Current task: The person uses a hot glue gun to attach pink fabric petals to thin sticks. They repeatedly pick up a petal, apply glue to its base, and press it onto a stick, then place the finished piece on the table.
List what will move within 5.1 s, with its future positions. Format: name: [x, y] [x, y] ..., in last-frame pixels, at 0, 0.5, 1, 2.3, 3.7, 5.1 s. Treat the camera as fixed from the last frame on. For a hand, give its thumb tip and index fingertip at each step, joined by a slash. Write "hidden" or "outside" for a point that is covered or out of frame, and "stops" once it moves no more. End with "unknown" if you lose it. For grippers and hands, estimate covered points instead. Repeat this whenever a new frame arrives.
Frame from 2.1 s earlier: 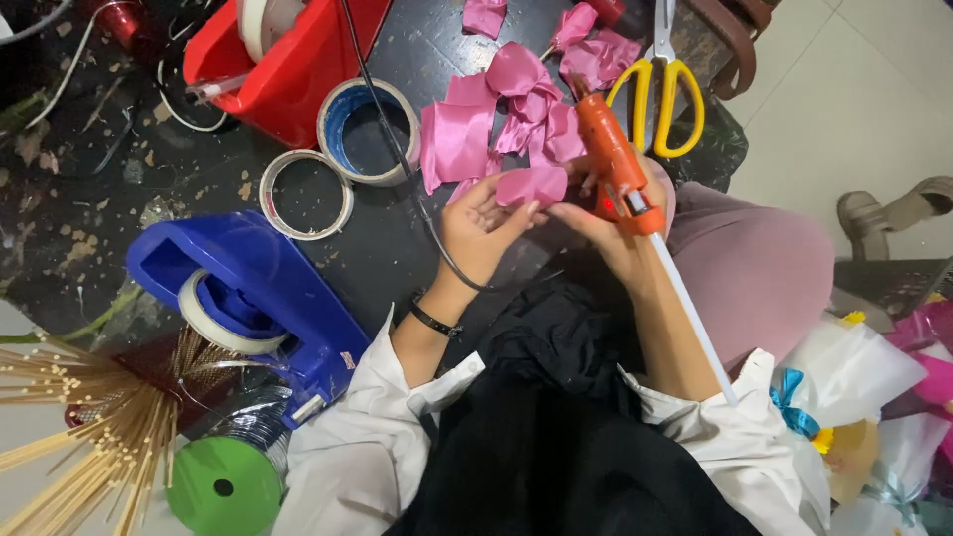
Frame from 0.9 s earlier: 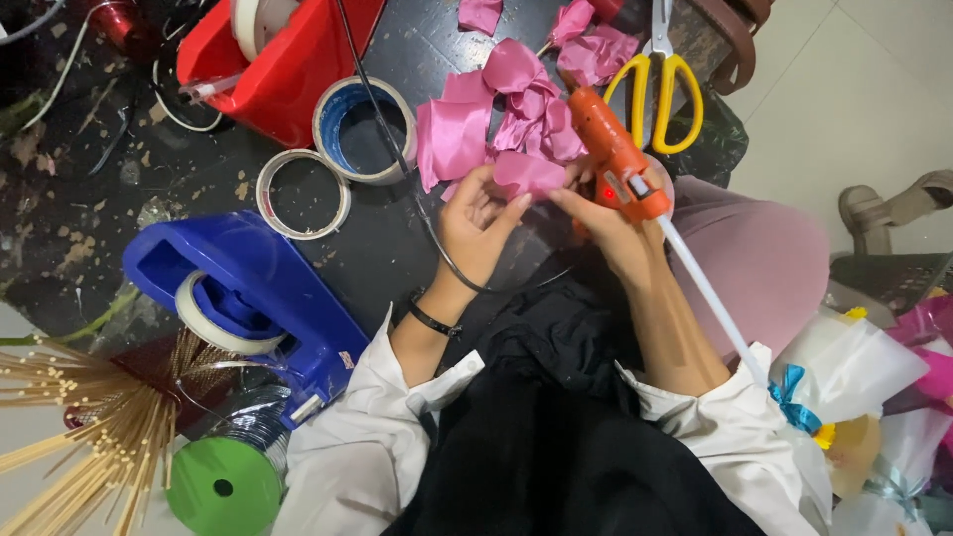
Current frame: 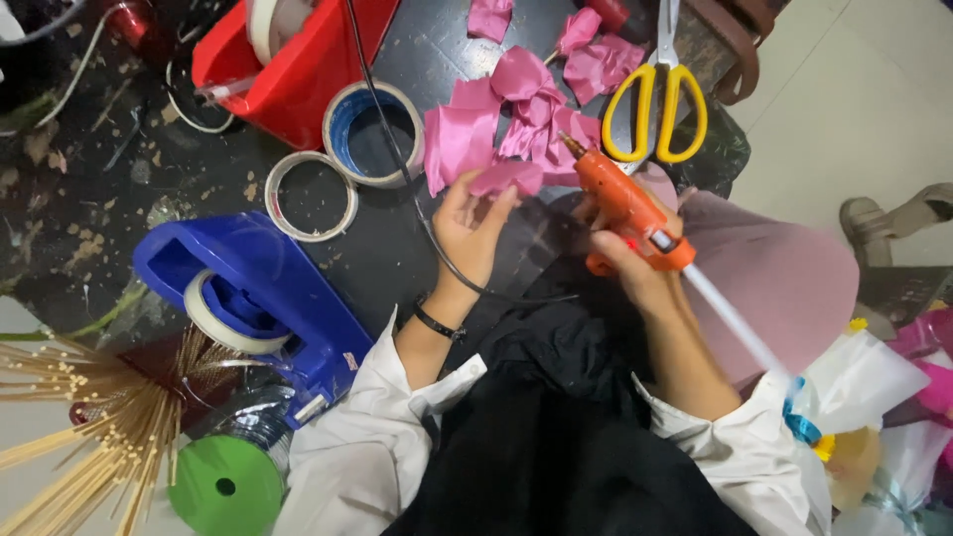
orange hot glue gun: [625, 201] [616, 184] [633, 186] [694, 192] [630, 220] [583, 228]
pink satin petal: [506, 180] [546, 192] [546, 191] [540, 190] [516, 170] [502, 164]
left hand: [515, 190]/[500, 169] [533, 197]/[497, 161] [525, 195]/[525, 180] [530, 199]/[528, 177] [503, 188]/[494, 164] [497, 183]/[485, 164]
right hand: [582, 228]/[589, 214] [554, 200]/[578, 201] [571, 195]/[587, 191] [628, 202]/[646, 197] [576, 243]/[592, 229] [566, 236]/[564, 249]

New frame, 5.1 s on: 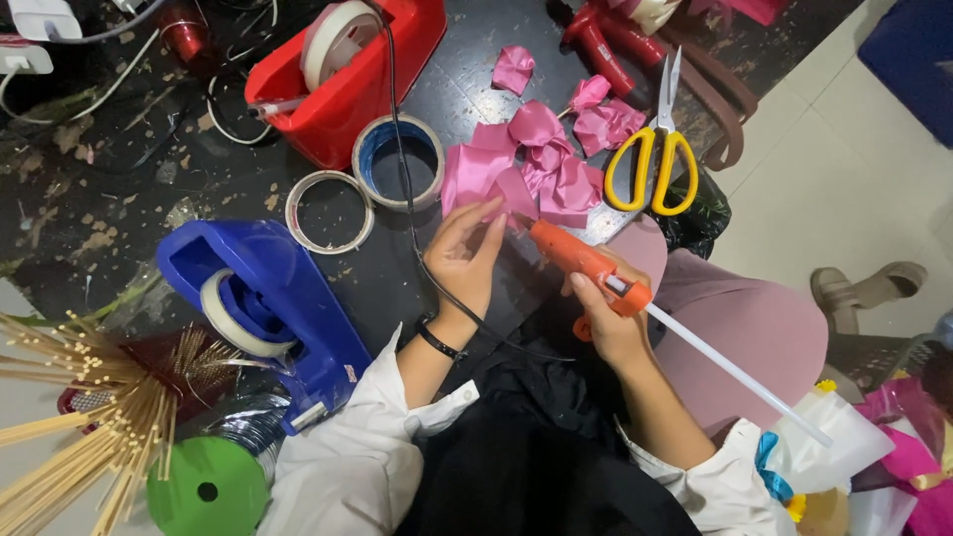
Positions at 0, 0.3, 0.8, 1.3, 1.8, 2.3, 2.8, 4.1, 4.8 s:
orange hot glue gun: [584, 264] [587, 260] [607, 255] [603, 255] [600, 258] [606, 236] [604, 228] [619, 208] [622, 227]
pink satin petal: [514, 198] [513, 198] [519, 201] [549, 220] [549, 220] [552, 226] [550, 230] [539, 215] [533, 214]
left hand: [507, 215]/[498, 197] [507, 214]/[500, 198] [508, 219]/[500, 196] [532, 237]/[528, 214] [534, 236]/[530, 211] [545, 243]/[545, 221] [556, 254]/[548, 226] [542, 236]/[529, 210] [534, 229]/[522, 206]
right hand: [568, 269]/[564, 281] [571, 268]/[568, 284] [580, 268]/[586, 268] [557, 253]/[578, 245] [557, 256]/[579, 246] [564, 248]/[590, 240] [565, 237]/[595, 233] [552, 229]/[571, 231] [574, 240]/[593, 233]

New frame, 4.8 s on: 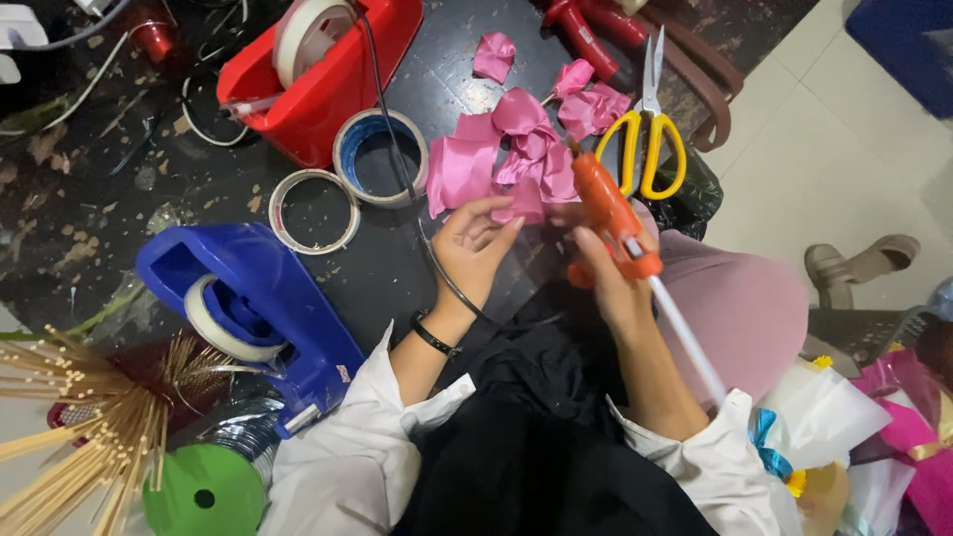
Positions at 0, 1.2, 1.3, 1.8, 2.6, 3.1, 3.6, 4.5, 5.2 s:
orange hot glue gun: [610, 213] [587, 247] [589, 246] [610, 239] [601, 216] [615, 199] [604, 210] [580, 227] [587, 224]
pink satin petal: [521, 204] [511, 205] [513, 204] [521, 204] [545, 228] [548, 239] [547, 235] [539, 235] [535, 238]
left hand: [523, 219]/[510, 196] [523, 215]/[508, 190] [525, 216]/[508, 190] [523, 219]/[508, 194] [544, 239]/[538, 213] [548, 245]/[549, 220] [546, 240]/[549, 221] [531, 232]/[530, 215] [535, 232]/[530, 216]
right hand: [562, 228]/[582, 221] [573, 253]/[571, 275] [575, 252]/[573, 274] [587, 249]/[589, 247] [555, 230]/[584, 225] [557, 228]/[579, 201] [560, 226]/[586, 212] [542, 235]/[567, 226] [537, 239]/[556, 224]

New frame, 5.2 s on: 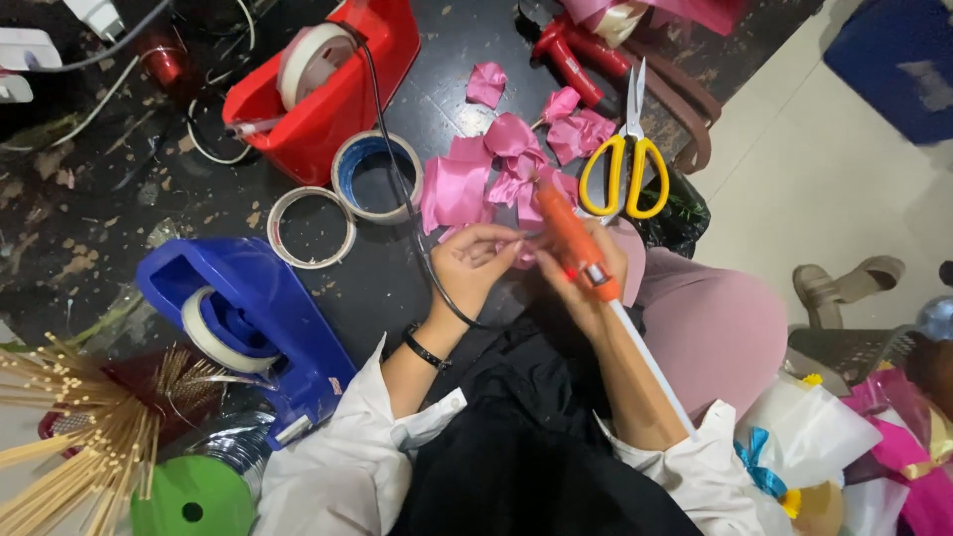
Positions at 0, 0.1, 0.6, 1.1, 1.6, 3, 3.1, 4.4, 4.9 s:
orange hot glue gun: [573, 240] [579, 227] [570, 226] [582, 221] [577, 228] [590, 248] [590, 248] [636, 225] [572, 244]
pink satin petal: [524, 253] [526, 253] [526, 256] [521, 235] [517, 234] [528, 268] [528, 265] [520, 241] [519, 221]
left hand: [525, 247]/[520, 232] [527, 249]/[520, 235] [527, 251]/[520, 238] [527, 250]/[506, 217] [525, 248]/[510, 227] [534, 259]/[534, 254] [533, 257]/[533, 253] [522, 246]/[519, 234] [545, 283]/[543, 268]
right hand: [526, 254]/[544, 239] [533, 247]/[554, 231] [528, 259]/[545, 239] [533, 240]/[555, 224] [530, 234]/[555, 232] [533, 271]/[564, 254] [535, 268]/[564, 251] [578, 252]/[601, 242] [557, 268]/[549, 256]

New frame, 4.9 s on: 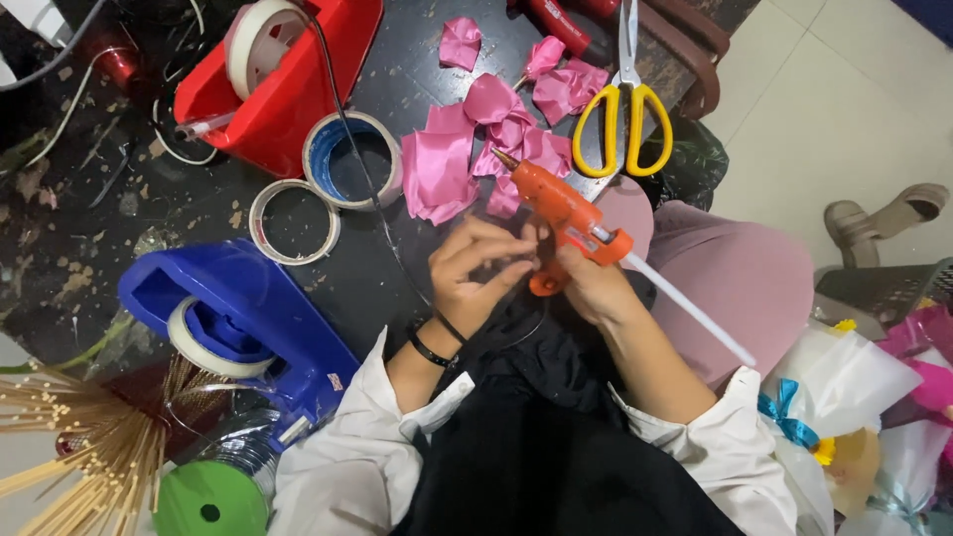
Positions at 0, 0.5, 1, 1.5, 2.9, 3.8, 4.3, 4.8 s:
orange hot glue gun: [566, 211] [538, 232] [535, 236] [576, 243] [597, 241] [580, 239] [581, 238] [594, 234]
left hand: [533, 260]/[529, 244] [555, 286]/[558, 275] [556, 285]/[554, 285] [578, 335]/[580, 331] [597, 333]/[607, 304] [580, 318]/[576, 320] [591, 325]/[596, 307] [582, 321]/[592, 313]
right hand: [552, 240]/[543, 227] [557, 266]/[527, 246] [561, 292]/[537, 266] [568, 306]/[553, 280] [612, 276]/[573, 264] [612, 284]/[586, 264] [617, 291]/[592, 264] [618, 297]/[598, 263]

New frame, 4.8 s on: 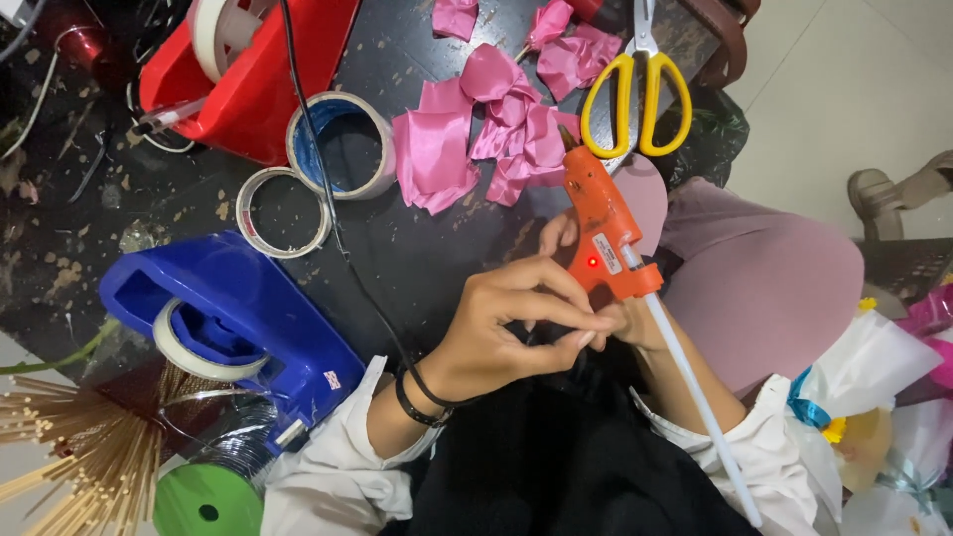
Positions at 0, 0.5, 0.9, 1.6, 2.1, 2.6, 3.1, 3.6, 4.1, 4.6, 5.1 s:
orange hot glue gun: [605, 220] [608, 222] [612, 222] [619, 229] [630, 229] [639, 217] [653, 193] [697, 171] [636, 135] [621, 124] [641, 129]
left hand: [592, 331]/[603, 324] [593, 337]/[604, 321] [588, 330]/[603, 317] [598, 330]/[590, 322] [603, 333]/[604, 330] [543, 244]/[539, 240] [488, 209]/[488, 207] [527, 222]/[529, 194] [514, 218]/[513, 190] [505, 218]/[502, 197] [509, 219]/[518, 194]
right hand: [630, 288]/[609, 252] [630, 306]/[614, 262] [629, 316]/[618, 268] [607, 324]/[603, 252] [590, 344]/[597, 256] [616, 245]/[606, 199] [587, 239]/[595, 200] [628, 206]/[636, 185] [578, 174]/[612, 149] [581, 165]/[599, 152] [567, 161]/[586, 143]

